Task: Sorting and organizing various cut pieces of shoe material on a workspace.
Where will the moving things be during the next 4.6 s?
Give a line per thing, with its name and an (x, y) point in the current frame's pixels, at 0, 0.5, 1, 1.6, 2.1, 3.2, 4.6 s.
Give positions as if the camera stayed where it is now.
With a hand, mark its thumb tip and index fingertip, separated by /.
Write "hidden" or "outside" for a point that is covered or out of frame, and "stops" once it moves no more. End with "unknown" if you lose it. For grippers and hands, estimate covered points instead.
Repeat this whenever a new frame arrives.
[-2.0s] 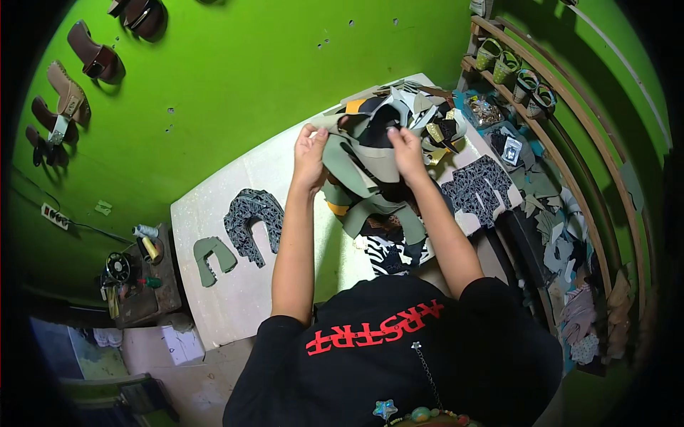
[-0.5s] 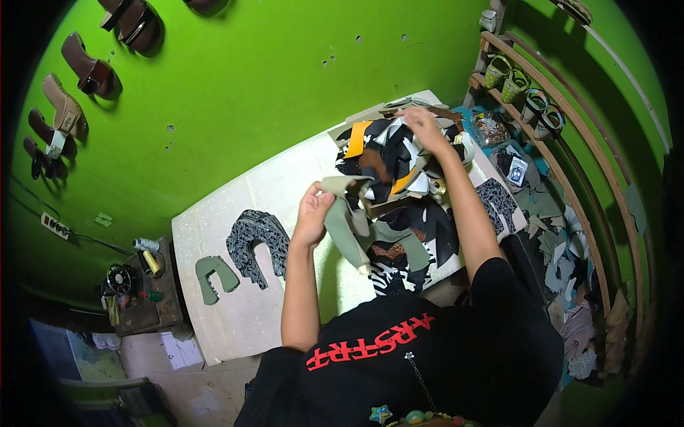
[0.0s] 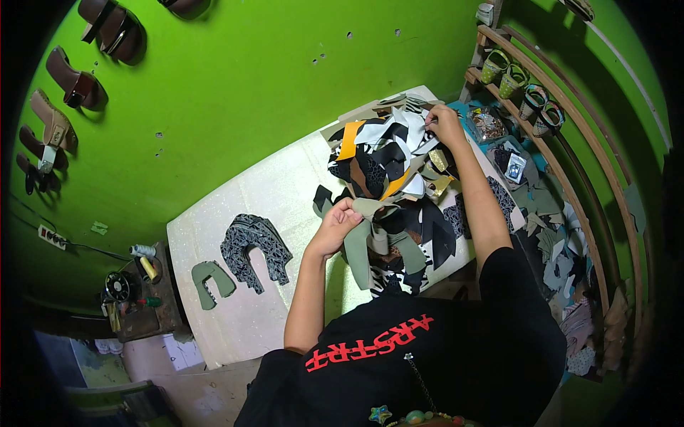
green U-shaped shoe piece: (360, 226) (371, 231) (386, 235) (370, 228) (287, 243) (208, 301) (218, 270)
small green toe cap piece: hidden (412, 147) (447, 192) (427, 222) (374, 247) (214, 303) (226, 281)
left hand: (362, 214)/(363, 210) (374, 223)/(380, 214) (378, 238)/(376, 236) (365, 223)/(361, 221) (258, 247)/(263, 240) (197, 316)/(192, 303) (211, 291)/(206, 285)
right hand: (430, 130)/(429, 124) (418, 159)/(421, 156) (449, 200)/(446, 199) (428, 226)/(447, 208) (378, 239)/(373, 237) (220, 299)/(223, 296) (229, 280)/(230, 269)

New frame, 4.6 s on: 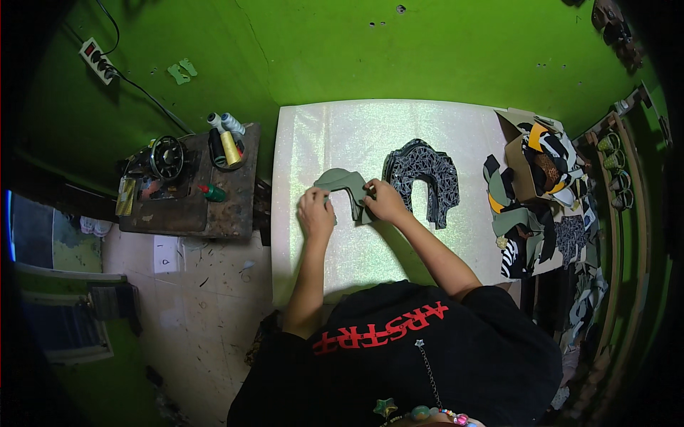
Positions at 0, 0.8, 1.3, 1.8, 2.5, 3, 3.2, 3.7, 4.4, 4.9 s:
small green toe cap piece: (362, 200) (367, 202) (341, 184) (331, 180) (333, 178) stops
left hand: (328, 204)/(326, 194) (355, 205)/(349, 189) (337, 191)/(336, 187) (320, 188)/(316, 186) (318, 188)/(317, 185) (339, 205)/(343, 187) (363, 204)/(364, 188) (469, 226)/(475, 218) (522, 238)/(518, 236) (521, 222)/(521, 227)
right hand: (366, 200)/(370, 187) (378, 209)/(378, 203) (352, 187)/(352, 176) (342, 180)/(344, 171) (343, 181)/(350, 174) (389, 213)/(388, 211) (423, 224)/(422, 223) (503, 237)/(504, 236) (525, 248)/(530, 242) (539, 238)/(541, 232)

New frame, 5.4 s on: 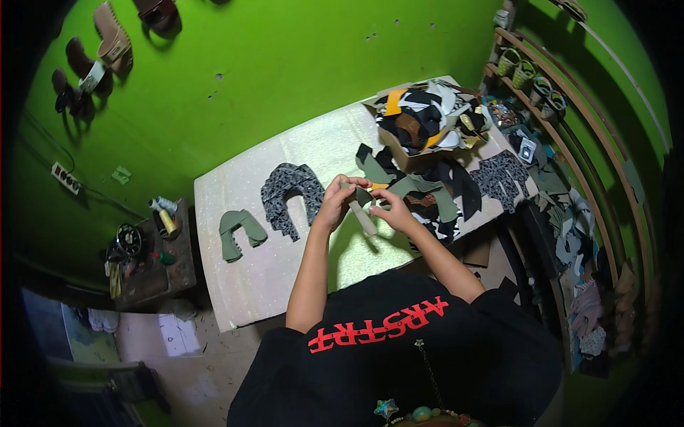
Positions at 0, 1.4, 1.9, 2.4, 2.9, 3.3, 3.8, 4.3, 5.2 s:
green U-shaped shoe piece: (361, 203) (237, 223) stops
small green toe cap piece: hidden hidden hidden hidden (375, 168) (375, 168) (375, 168) (371, 169) (317, 198)
left hand: (353, 185)/(351, 188) (234, 243)/(229, 229) (241, 250)/(232, 232) (240, 251)/(231, 233) (239, 250)/(228, 234) (257, 232)/(247, 223) (333, 211)/(330, 199) (339, 204)/(336, 195) (314, 218)/(311, 218)
right hand: (371, 210)/(370, 197) (254, 217)/(247, 210) (257, 233)/(249, 214) (258, 234)/(252, 216) (259, 232)/(252, 218) (288, 231)/(281, 217) (374, 198)/(374, 183) (380, 182)/(380, 170) (320, 207)/(320, 205)

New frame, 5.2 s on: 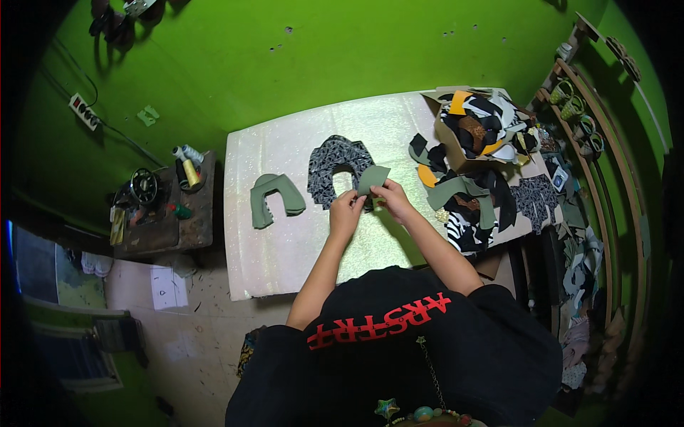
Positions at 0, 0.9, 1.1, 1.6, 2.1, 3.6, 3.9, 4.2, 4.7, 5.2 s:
small green toe cap piece: (372, 178) (271, 189) (271, 184) stops
left hand: (363, 198)/(359, 197) (259, 204)/(257, 203) (259, 199)/(257, 200) (263, 200)/(261, 204) (262, 199)/(257, 202) (419, 213)/(421, 211) (440, 207)/(445, 198) (450, 203)/(458, 188) (446, 207)/(449, 202) (446, 210)/(447, 205)
right hand: (372, 188)/(371, 186) (288, 187)/(291, 185) (285, 182)/(291, 180) (288, 184)/(294, 182) (289, 186)/(297, 183) (461, 208)/(463, 204) (473, 202)/(476, 195) (471, 206)/(472, 203) (471, 202)/(474, 201) (494, 186)/(493, 182)

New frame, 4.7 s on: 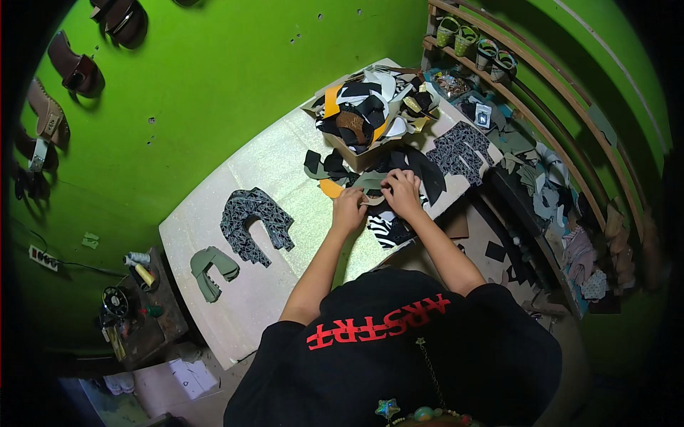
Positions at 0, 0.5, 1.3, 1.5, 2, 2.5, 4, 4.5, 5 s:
green U-shaped shoe piece: (370, 181) (375, 180) (374, 183) (373, 184) (370, 187) (358, 176) (236, 243) (215, 272) (212, 256)
small green toe cap piece: hidden (384, 162) (374, 161) (373, 168) (373, 181) (347, 163) (262, 256) (230, 269) (227, 252)
left hand: (363, 208)/(364, 202) (366, 210)/(364, 205) (367, 204)/(363, 199) (367, 203)/(363, 198) (366, 202)/(359, 198) (364, 201)/(360, 196) (221, 240)/(227, 239) (211, 289)/(206, 284) (211, 281)/(208, 272)
right hand: (385, 192)/(387, 190) (401, 165)/(398, 161) (388, 164)/(384, 157) (386, 171)/(383, 162) (378, 178)/(383, 174) (356, 165)/(360, 160) (254, 247)/(250, 242) (227, 262)/(232, 260) (225, 249)/(222, 244)

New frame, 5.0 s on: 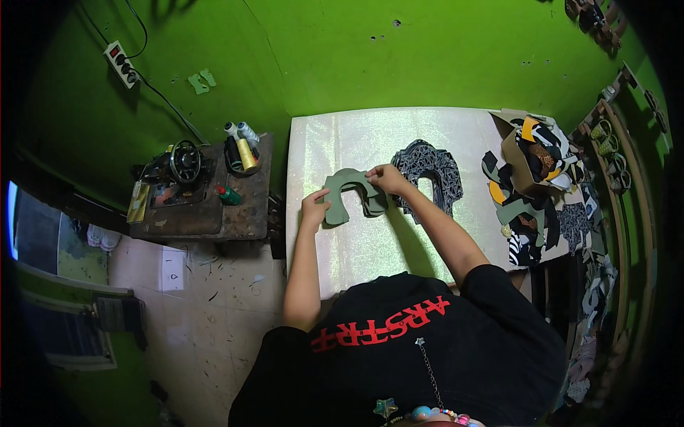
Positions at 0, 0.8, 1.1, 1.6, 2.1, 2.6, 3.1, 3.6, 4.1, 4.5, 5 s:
small green toe cap piece: (372, 187) (368, 193) (367, 188) (347, 184) (342, 182) stops
left hand: (331, 204)/(329, 194) (333, 216)/(325, 199) (338, 212)/(327, 199) (347, 196)/(345, 192) (332, 192)/(328, 187) (332, 193)/(326, 190) (333, 193)/(330, 189) (367, 204)/(365, 197) (448, 219)/(450, 217) (484, 226)/(486, 221) (492, 220)/(490, 209)
right hand: (367, 183)/(365, 177) (367, 193)/(365, 184) (370, 190)/(370, 176) (356, 188)/(351, 173) (352, 181)/(355, 177) (356, 178)/(355, 173) (355, 181)/(354, 178) (405, 215)/(401, 212) (473, 227)/(469, 223) (525, 229)/(525, 225) (525, 218)/(527, 212)

